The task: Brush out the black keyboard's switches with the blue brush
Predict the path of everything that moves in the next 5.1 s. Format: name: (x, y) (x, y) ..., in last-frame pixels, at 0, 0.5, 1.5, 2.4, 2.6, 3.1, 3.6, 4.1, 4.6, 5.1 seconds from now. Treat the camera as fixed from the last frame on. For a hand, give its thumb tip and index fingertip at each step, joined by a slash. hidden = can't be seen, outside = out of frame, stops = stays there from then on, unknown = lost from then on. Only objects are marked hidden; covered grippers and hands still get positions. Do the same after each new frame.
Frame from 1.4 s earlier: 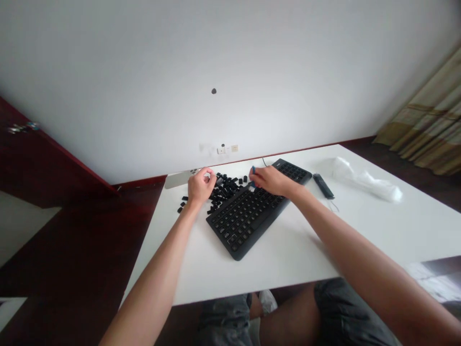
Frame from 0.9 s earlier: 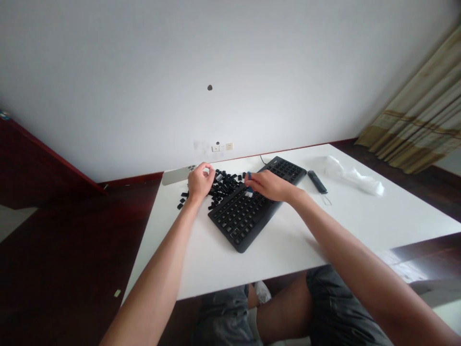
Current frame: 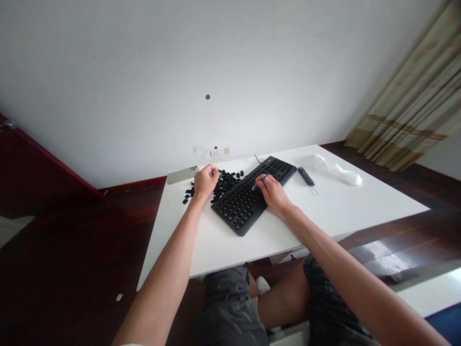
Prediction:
small blue brush: (261, 181) (256, 183) (251, 188) (250, 194) (250, 194) (252, 196) (253, 197) (252, 199) (246, 202) (251, 203)
right hand: (257, 182)/(256, 187) (253, 185)/(253, 191) (250, 189)/(250, 195) (246, 196)/(248, 201) (247, 195)/(247, 200) (246, 199)/(246, 202) (244, 201)/(244, 203) (242, 203)/(243, 206) (241, 204)/(244, 207) (246, 205)/(246, 210)

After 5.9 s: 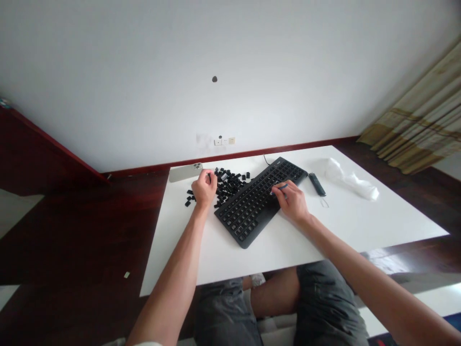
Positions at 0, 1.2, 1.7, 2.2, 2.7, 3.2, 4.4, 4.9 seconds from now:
small blue brush: (280, 187) (287, 184) (279, 192) (270, 219) (269, 213) (298, 172) (289, 170) (290, 169)
left hand: (213, 173)/(214, 175) (246, 242)/(227, 205) (231, 246)/(218, 204) (206, 250)/(193, 226) (197, 247)/(197, 235) stops
right hand: (272, 189)/(271, 195) (284, 180)/(279, 188) (274, 196)/(272, 203) (267, 219)/(261, 219) (265, 214)/(258, 214) (295, 172)/(291, 177) (284, 173)/(284, 180) (287, 170)/(286, 177)

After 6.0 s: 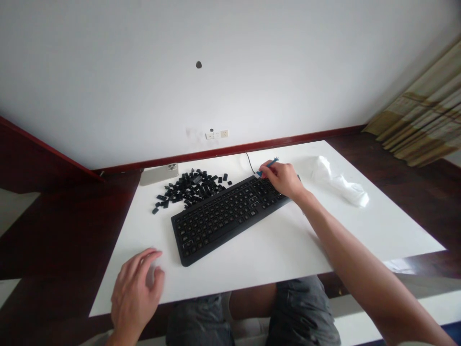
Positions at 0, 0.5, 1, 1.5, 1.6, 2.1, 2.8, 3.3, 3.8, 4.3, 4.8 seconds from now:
small blue brush: (268, 166) (263, 170) (262, 170) (262, 170) (268, 166) (260, 174) (253, 181) (255, 184) (257, 184) (260, 186) (267, 188)
right hand: (261, 169)/(261, 178) (257, 173)/(256, 180) (257, 173)/(255, 180) (259, 171)/(257, 177) (260, 170)/(258, 176) (255, 176)/(254, 182) (248, 184)/(249, 193) (250, 187)/(251, 194) (251, 189)/(252, 194) (256, 192)/(259, 197) (260, 193)/(271, 202)

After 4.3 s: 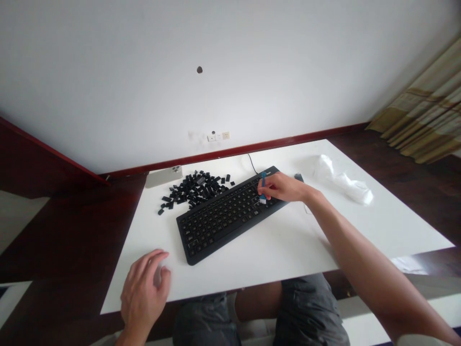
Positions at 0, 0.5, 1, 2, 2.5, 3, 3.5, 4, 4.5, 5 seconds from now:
small blue brush: (263, 185) (269, 187) (263, 185) hidden hidden (325, 189) stops
dark keycap puller tool: (300, 180) (300, 180) (300, 180) (304, 191) (313, 176) (262, 185) (249, 179) (268, 179) (261, 182) (257, 187)
right hand: (259, 191)/(262, 196) (263, 193)/(274, 202) (258, 192)/(261, 197) (306, 188)/(305, 183) (308, 183)/(307, 182) (257, 181)/(273, 188) (269, 168)/(257, 180) (269, 173)/(280, 185) (263, 177)/(275, 188) (259, 184)/(273, 193)

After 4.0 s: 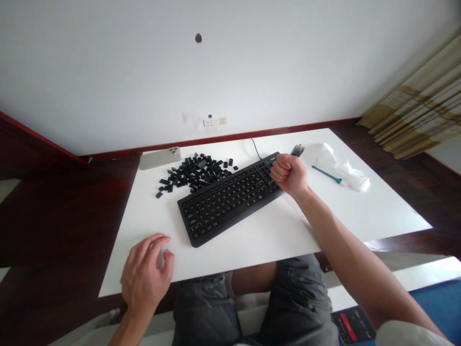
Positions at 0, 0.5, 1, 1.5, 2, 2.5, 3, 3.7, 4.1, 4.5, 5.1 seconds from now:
dark keycap puller tool: (295, 156) (287, 159) (283, 163) (294, 153) (282, 156) (284, 156) (292, 153) (309, 150) (300, 153) (303, 153) (331, 179)
right hand: (281, 155)/(289, 169) (274, 159)/(283, 172) (270, 167)/(280, 177) (280, 154)/(289, 166) (269, 158)/(280, 168) (271, 157)/(281, 168) (279, 153)/(289, 165) (294, 146)/(300, 163) (284, 154)/(291, 167) (281, 153)/(288, 166) (327, 173)/(319, 168)

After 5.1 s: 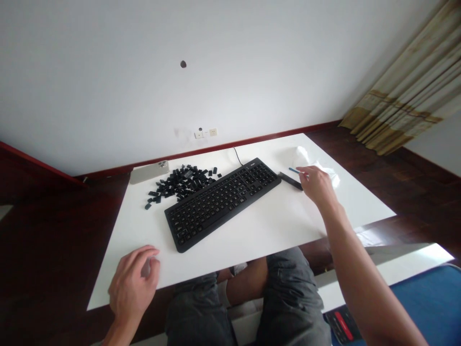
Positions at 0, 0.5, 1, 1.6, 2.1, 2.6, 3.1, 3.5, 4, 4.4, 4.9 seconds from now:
dark keycap puller tool: (290, 181) (290, 181) (290, 181) (290, 181) (290, 181) (290, 181) (290, 181) (290, 181) (283, 181) (298, 136) (280, 146)
right hand: (300, 174)/(294, 170) (288, 182)/(287, 176) (277, 184)/(269, 180) (277, 185)/(268, 182) (277, 184)/(268, 181) (276, 186)/(268, 183) (289, 181)/(290, 178) (289, 187)/(291, 184) (291, 190)/(291, 186) (296, 146)/(301, 143) (284, 146)/(288, 159)

